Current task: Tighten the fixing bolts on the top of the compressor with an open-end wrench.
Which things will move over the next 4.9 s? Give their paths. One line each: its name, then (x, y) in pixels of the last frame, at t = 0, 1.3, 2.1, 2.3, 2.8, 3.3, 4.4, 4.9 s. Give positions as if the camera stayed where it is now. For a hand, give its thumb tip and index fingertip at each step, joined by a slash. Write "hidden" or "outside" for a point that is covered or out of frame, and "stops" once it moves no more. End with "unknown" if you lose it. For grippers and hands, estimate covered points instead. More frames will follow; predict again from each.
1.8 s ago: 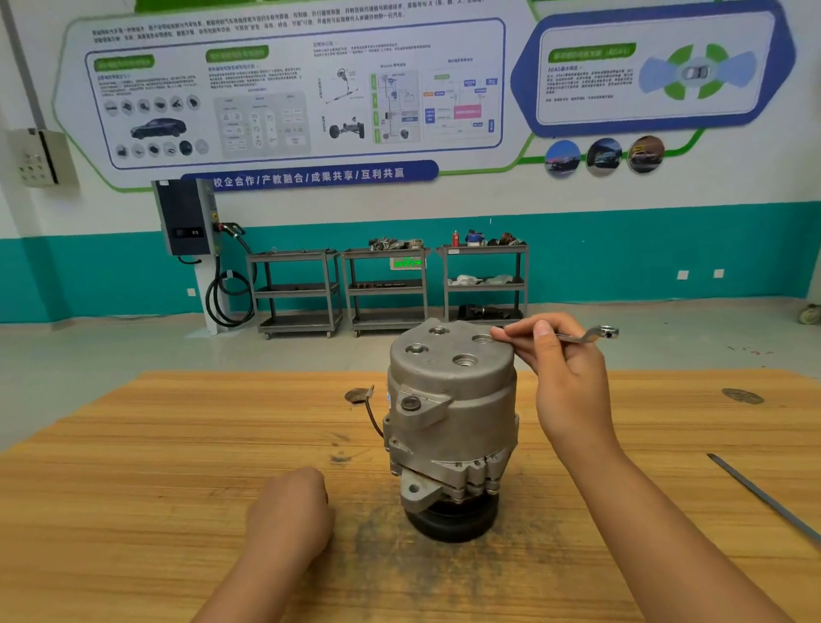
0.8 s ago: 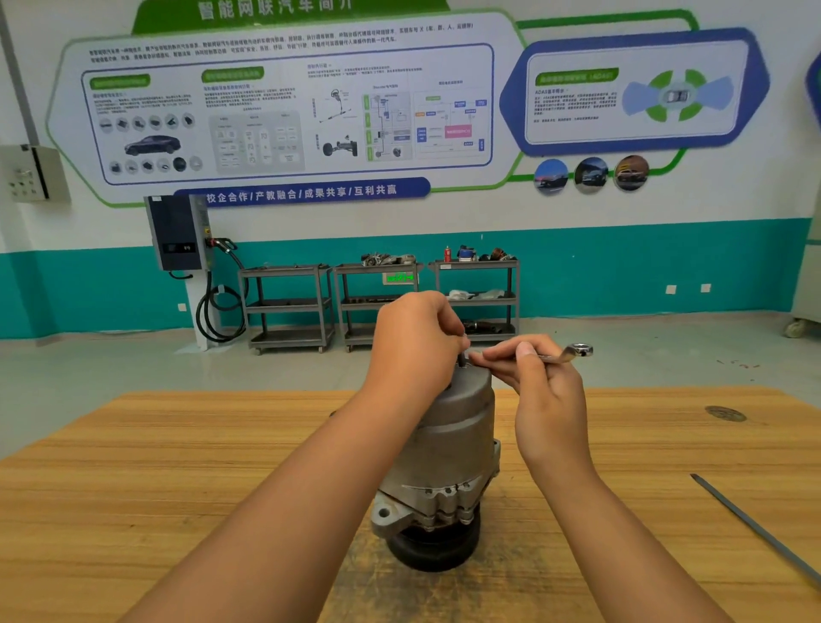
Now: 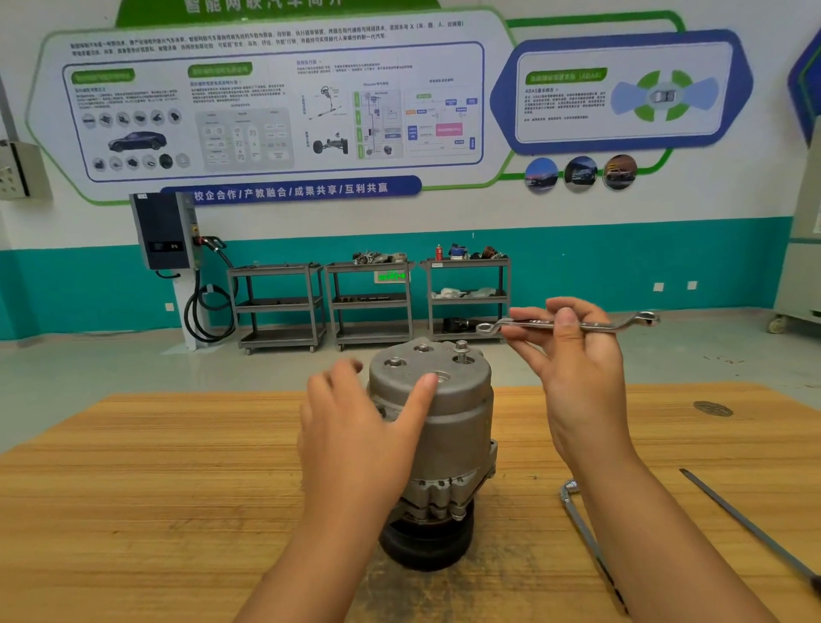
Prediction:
silver offset ring wrench: (567, 325) (536, 336) (538, 336) (542, 335) (544, 345) (513, 373) (547, 330) (547, 347)
left hand: (433, 372)/(371, 354) (380, 433)/(369, 391) (384, 440)/(370, 399) (384, 441)/(370, 401) (385, 443)/(372, 405) (420, 446)/(379, 417) (438, 474)/(394, 401) (445, 482)/(386, 398)
right hand: (562, 308)/(548, 305) (546, 314)/(523, 319) (548, 317)/(523, 322) (551, 314)/(526, 320) (553, 325)/(531, 331) (504, 347)/(478, 351) (549, 309)/(536, 310) (546, 329)/(533, 330)

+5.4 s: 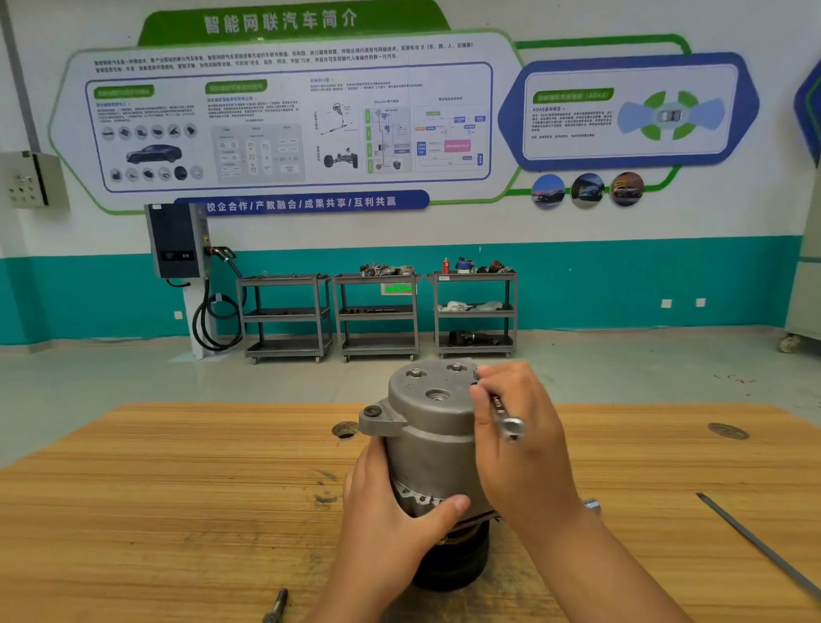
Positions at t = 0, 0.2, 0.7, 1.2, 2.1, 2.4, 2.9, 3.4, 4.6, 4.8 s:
silver offset ring wrench: (496, 403) (466, 405) (564, 353) (565, 369) (561, 350) (572, 349) (561, 364) (541, 398) (569, 358) (561, 358)
right hand: (481, 376)/(477, 384) (453, 386)/(458, 386) (566, 335)/(537, 344) (563, 346)/(530, 351) (514, 332)/(507, 321) (560, 331)/(556, 335) (553, 348)/(543, 348) (526, 373)/(505, 373) (551, 349)/(566, 339) (541, 349)/(551, 340)

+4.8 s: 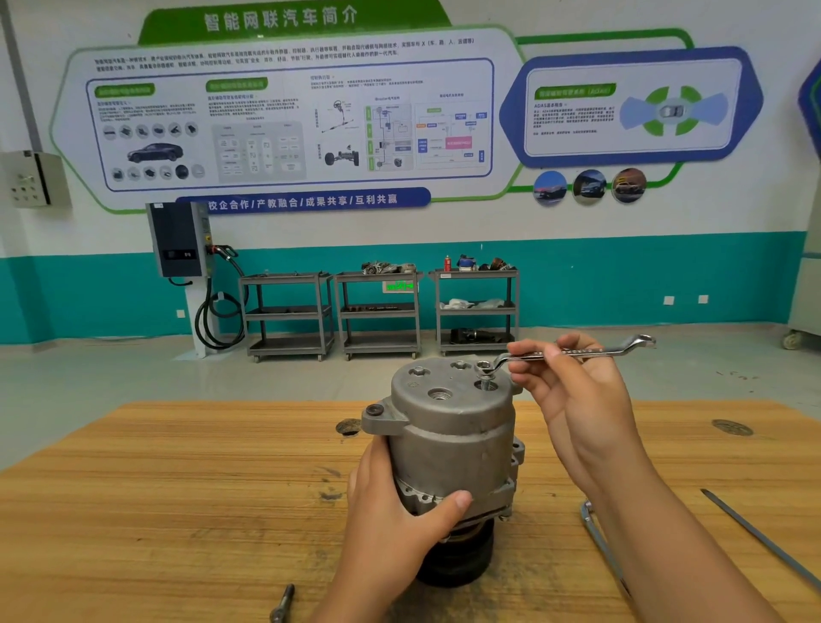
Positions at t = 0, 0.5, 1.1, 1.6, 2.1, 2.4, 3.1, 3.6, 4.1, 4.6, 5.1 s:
silver offset ring wrench: (566, 355) (566, 361) (551, 390) (465, 403) (584, 341) (565, 352) (561, 355) (558, 353) (555, 354) (521, 406) (426, 386)
left hand: (469, 496)/(407, 412) (468, 495)/(407, 412) (470, 493)/(405, 410) (469, 490)/(407, 410) (468, 494)/(409, 412) (469, 496)/(409, 412) (470, 495)/(406, 413) (469, 495)/(408, 412) (470, 496)/(406, 412) (476, 506)/(396, 412) (486, 487)/(386, 405)
right hand: (546, 345)/(556, 336) (549, 351)/(557, 345) (529, 367)/(521, 372) (464, 390)/(459, 370) (580, 322)/(551, 320) (562, 338)/(537, 340) (558, 341)/(539, 347) (553, 340)/(536, 345) (542, 343)/(536, 338) (485, 378)/(475, 373) (441, 379)/(433, 380)

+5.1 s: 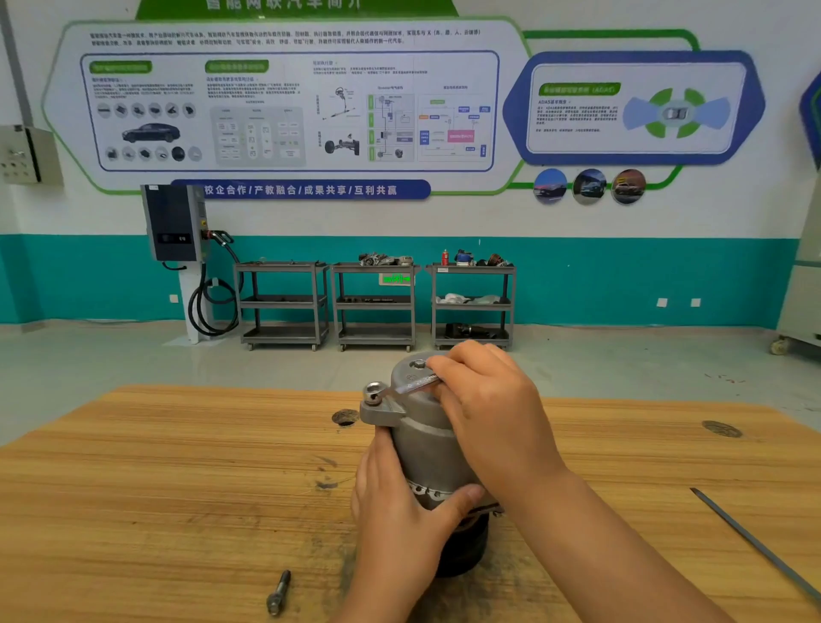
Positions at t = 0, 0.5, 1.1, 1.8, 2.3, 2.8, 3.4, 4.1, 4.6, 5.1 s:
silver offset ring wrench: (430, 379) (556, 331) (566, 366) (437, 403) (568, 342) (549, 354) (548, 354) (476, 407) (416, 366) (556, 343)
left hand: (485, 480)/(387, 396) (461, 488)/(392, 392) unknown
right hand: (444, 372)/(436, 373) (546, 317)/(545, 318) (552, 348)/(549, 354) (443, 380)/(438, 383) (540, 323)/(534, 313) (544, 342)/(543, 342) (541, 343)/(541, 342) (459, 377)/(464, 376) (431, 357)/(426, 360) (546, 330)/(550, 330)

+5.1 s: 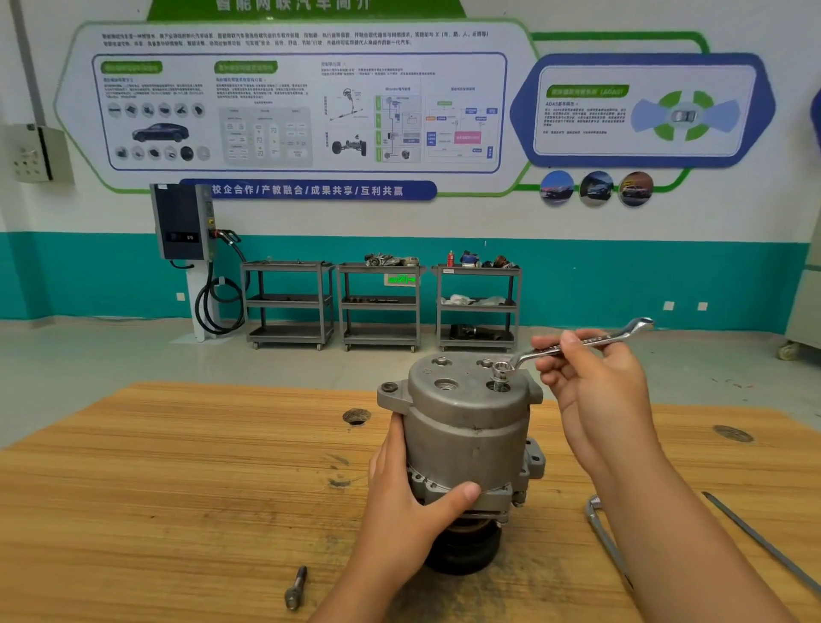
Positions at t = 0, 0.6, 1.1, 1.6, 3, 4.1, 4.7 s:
silver offset ring wrench: (573, 346) (585, 376) (455, 403) (424, 361) (576, 369) (430, 360) (579, 332)
left hand: (481, 485)/(406, 391) (485, 485)/(404, 394) (485, 486)/(411, 392) (487, 478)/(395, 400) (484, 488)/(403, 393) (463, 464)/(432, 425) (485, 481)/(403, 393)
right hand: (563, 333)/(567, 333) (596, 370)/(590, 366) (459, 385)/(461, 375) (438, 370)/(434, 376) (566, 364)/(591, 349) (414, 382)/(395, 369) (618, 299)/(601, 296)

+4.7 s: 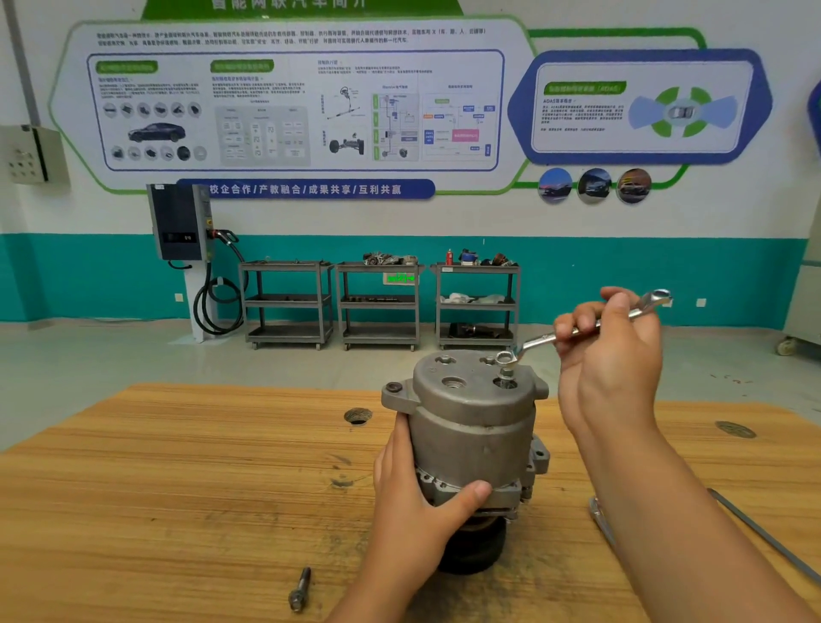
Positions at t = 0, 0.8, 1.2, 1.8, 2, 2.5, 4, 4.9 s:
silver offset ring wrench: (584, 329) (592, 373) (470, 394) (439, 343) (570, 299) (581, 333) (471, 404) (523, 303)
left hand: (490, 480)/(406, 392) (487, 480)/(402, 399) (486, 457)/(424, 393) (468, 482)/(415, 418) (492, 479)/(404, 395) (491, 485)/(409, 391) (475, 446)/(428, 416) (491, 474)/(416, 391)
right hand: (623, 295)/(606, 292) (685, 366)/(615, 357) (444, 391)/(434, 386) (375, 343)/(390, 336) (605, 266)/(543, 286) (656, 305)/(598, 313) (465, 395)/(443, 412) (545, 290)/(477, 327)

